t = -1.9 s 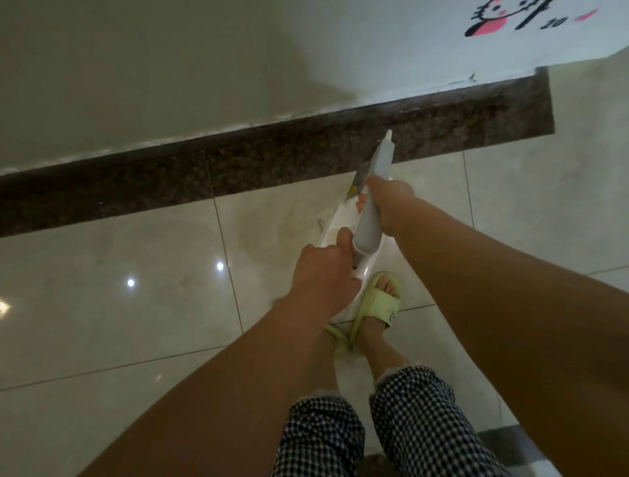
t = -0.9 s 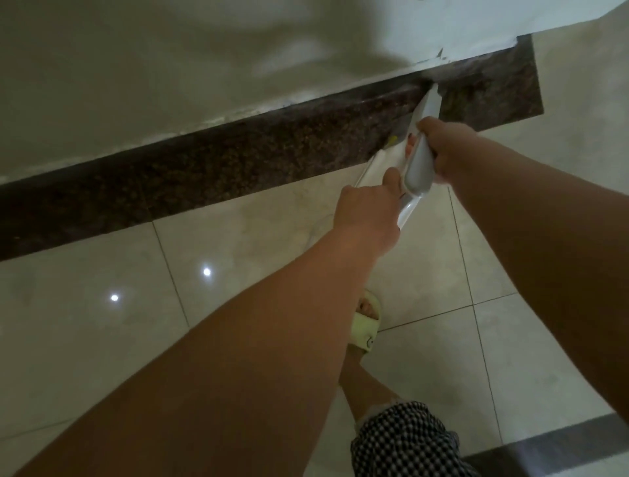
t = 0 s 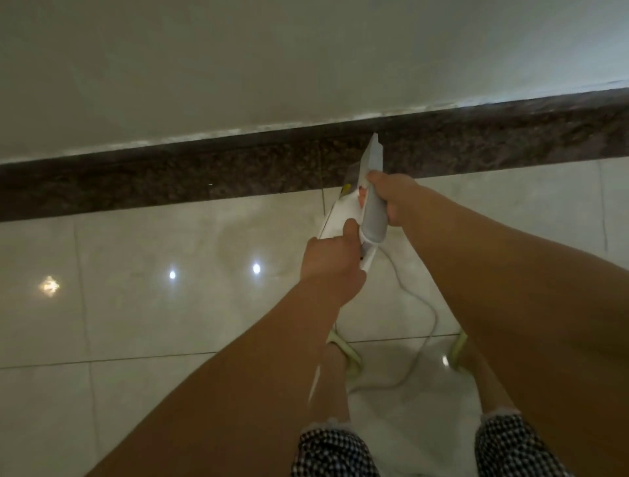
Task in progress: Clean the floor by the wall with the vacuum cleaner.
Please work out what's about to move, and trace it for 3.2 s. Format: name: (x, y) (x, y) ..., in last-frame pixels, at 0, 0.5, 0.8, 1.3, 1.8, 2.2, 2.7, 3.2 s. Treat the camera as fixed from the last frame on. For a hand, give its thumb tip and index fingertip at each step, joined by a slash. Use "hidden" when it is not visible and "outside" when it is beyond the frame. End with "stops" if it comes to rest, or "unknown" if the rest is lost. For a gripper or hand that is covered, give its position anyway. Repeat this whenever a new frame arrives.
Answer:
white and grey handheld vacuum cleaner: (364, 215) (386, 224) (435, 210) (468, 197) (476, 199) (470, 204) (454, 212) (449, 212)
left hand: (366, 262)/(355, 229) (381, 277)/(370, 240) (433, 271)/(421, 229) (477, 259)/(457, 215) (497, 262)/(469, 218) (494, 268)/(464, 223) (469, 270)/(444, 235) (467, 271)/(437, 239)
right hand: (363, 174)/(365, 187) (397, 175)/(398, 191) (441, 156)/(448, 171) (463, 142)/(471, 157) (467, 144)/(478, 156) (456, 151)/(470, 160) (438, 159)/(454, 166) (437, 157)/(453, 163)

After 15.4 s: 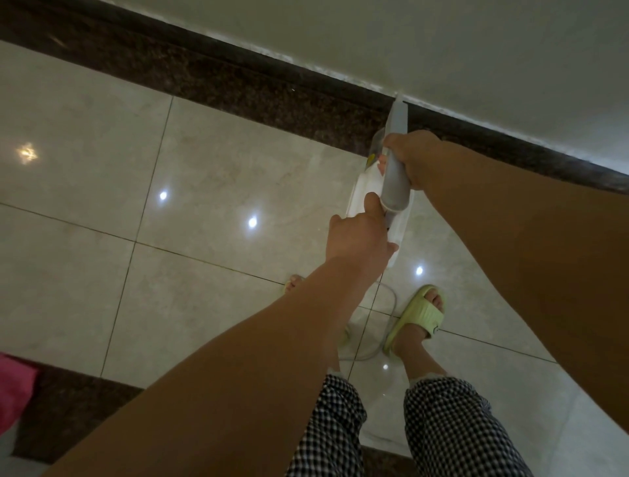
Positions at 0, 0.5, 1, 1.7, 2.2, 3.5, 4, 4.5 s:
white and grey handheld vacuum cleaner: (388, 185) (382, 184) (381, 193) (433, 176) (351, 172) (316, 161) (392, 158) (374, 151)
left hand: (395, 237)/(374, 206) (387, 235)/(370, 211) (376, 242)/(365, 209) (416, 212)/(419, 183) (336, 210)/(335, 182) (292, 202)/(299, 164) (366, 204)/(376, 158) (354, 202)/(356, 159)

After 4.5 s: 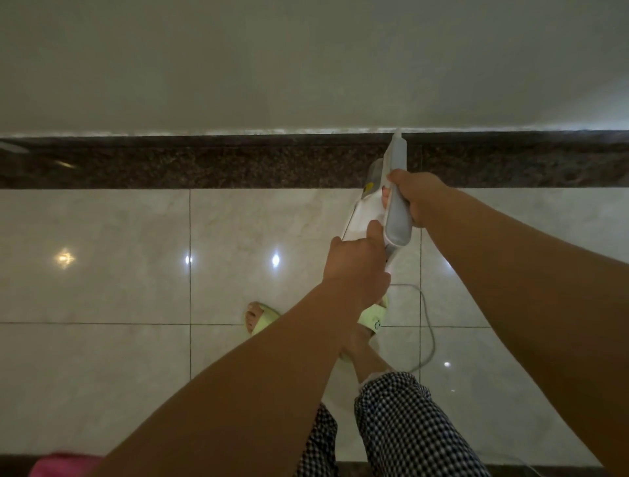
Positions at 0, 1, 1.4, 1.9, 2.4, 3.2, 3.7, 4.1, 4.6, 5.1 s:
white and grey handheld vacuum cleaner: (389, 213) (367, 213) (363, 215) (354, 217) (342, 219) (320, 220) (306, 221) (294, 222) (278, 222) (270, 221)
left hand: (387, 265)/(378, 228) (377, 262)/(358, 233) (373, 262)/(353, 231) (363, 264)/(343, 235) (349, 266)/(329, 237) (326, 269)/(306, 244) (309, 271)/(288, 247) (296, 271)/(276, 246) (280, 271)/(260, 245) (264, 268)/(250, 242)
right hand: (384, 170)/(391, 184) (354, 173)/(372, 181) (350, 172)/(367, 179) (341, 176)/(360, 183) (329, 176)/(349, 183) (307, 181)/(328, 185) (296, 179)/(318, 184) (285, 186)/(303, 187) (269, 186)/(290, 187) (261, 180)/(284, 187)

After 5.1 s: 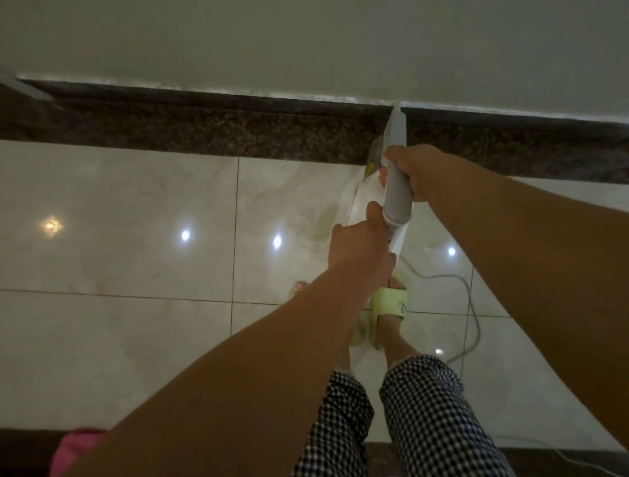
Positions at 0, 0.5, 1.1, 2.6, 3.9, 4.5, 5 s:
white and grey handheld vacuum cleaner: (390, 195) (401, 194) (400, 189) (352, 189) (328, 188) (319, 190) (309, 191)
left hand: (392, 246)/(381, 217) (405, 244)/(393, 212) (405, 240)/(390, 205) (356, 238)/(336, 208) (334, 237)/(312, 209) (324, 239)/(302, 210) (313, 240)/(291, 211)
right hand: (378, 148)/(392, 159) (394, 148)/(394, 161) (390, 145)/(389, 156) (342, 139)/(354, 148) (320, 142)/(331, 151) (309, 143)/(322, 152) (296, 145)/(308, 153)

